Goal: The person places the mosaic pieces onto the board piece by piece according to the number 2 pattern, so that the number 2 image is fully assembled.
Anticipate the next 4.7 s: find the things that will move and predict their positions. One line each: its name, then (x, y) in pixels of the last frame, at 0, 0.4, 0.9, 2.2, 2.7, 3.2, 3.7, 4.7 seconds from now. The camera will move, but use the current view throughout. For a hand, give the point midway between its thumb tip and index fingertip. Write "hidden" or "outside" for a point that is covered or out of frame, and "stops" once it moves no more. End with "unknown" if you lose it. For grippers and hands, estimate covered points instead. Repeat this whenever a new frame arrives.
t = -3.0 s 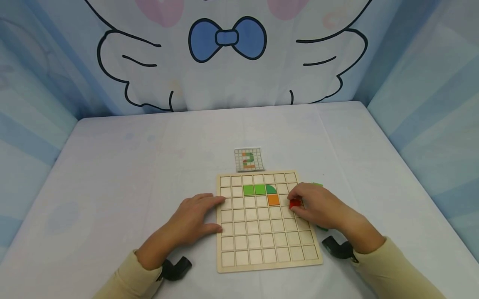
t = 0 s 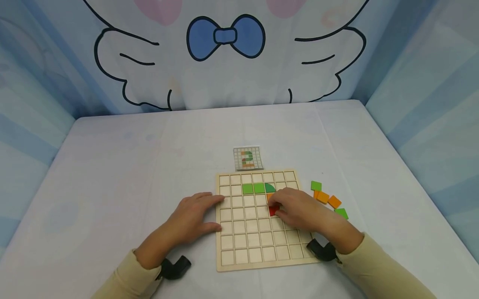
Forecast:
light green square tile: (316, 186) (316, 186) hidden (316, 185) (315, 184) (314, 181) (313, 182) (289, 190)
right hand: (274, 209) (275, 210) (286, 196) (317, 183) (315, 182) (315, 181) (314, 181) (291, 190)

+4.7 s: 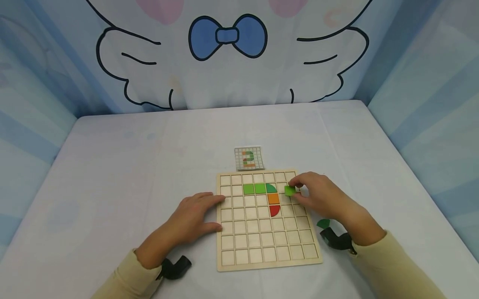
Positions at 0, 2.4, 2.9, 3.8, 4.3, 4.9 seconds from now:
light green square tile: (290, 191) (263, 211) stops
right hand: (292, 191) (265, 210) (265, 211) (296, 190) (315, 187) (328, 191)

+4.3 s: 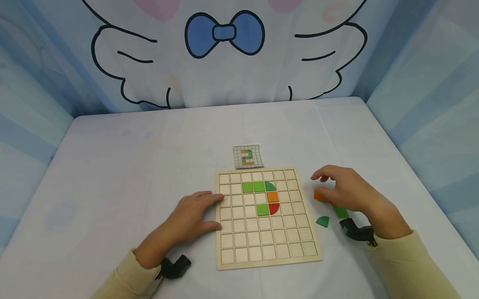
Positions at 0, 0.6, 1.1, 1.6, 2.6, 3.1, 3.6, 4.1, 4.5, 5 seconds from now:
dark green quarter-circle tile: (323, 221) (323, 221) (323, 221) (323, 221) (318, 210) (315, 207) (312, 203) (297, 203) (277, 202) (260, 206)
right hand: (314, 184) (327, 189) (324, 202) (320, 214) (316, 208) (314, 206) (312, 202) (298, 202) (279, 201) (261, 203)

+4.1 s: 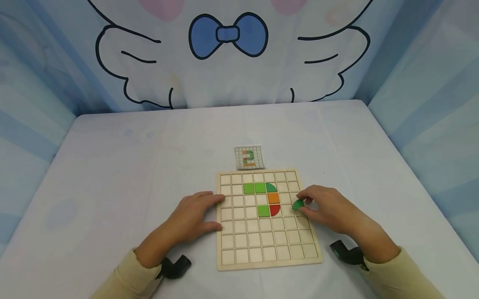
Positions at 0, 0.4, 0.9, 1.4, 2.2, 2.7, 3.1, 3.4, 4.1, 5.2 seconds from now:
dark green quarter-circle tile: (298, 204) (278, 203) (261, 207) (253, 210) stops
right hand: (299, 203) (280, 203) (262, 204) (254, 207) (253, 209) (253, 209) (258, 204) (275, 194) (312, 188) (322, 195)

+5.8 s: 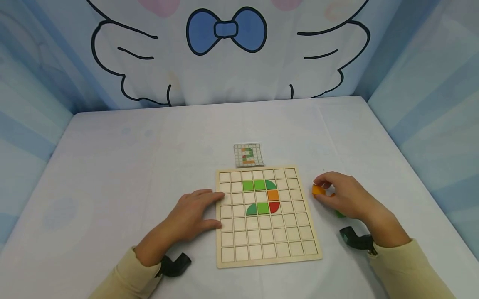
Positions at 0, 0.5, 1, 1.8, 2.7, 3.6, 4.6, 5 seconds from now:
orange square tile: (317, 190) (307, 191) (293, 197) (276, 206) (258, 218) (252, 221) stops
right hand: (315, 190) (306, 190) (294, 197) (276, 206) (259, 218) (254, 222) (254, 219) (253, 216)

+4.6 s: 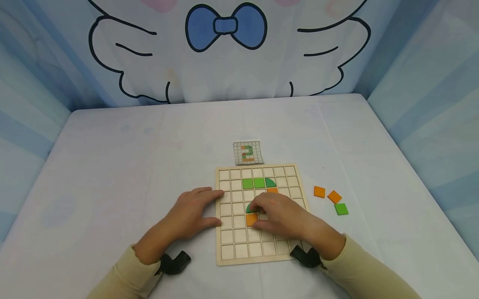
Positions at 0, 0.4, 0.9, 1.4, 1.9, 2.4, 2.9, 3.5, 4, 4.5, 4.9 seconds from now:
orange square tile: (335, 197) (335, 197) (335, 197) (335, 197) (335, 197) (335, 197) (335, 197) (334, 195) (334, 195) (330, 193) (317, 194)
right hand: (253, 217) (253, 214) (266, 204) (296, 187) (317, 182) (321, 189) (325, 190) (328, 190) (329, 191) (325, 189) (312, 191)

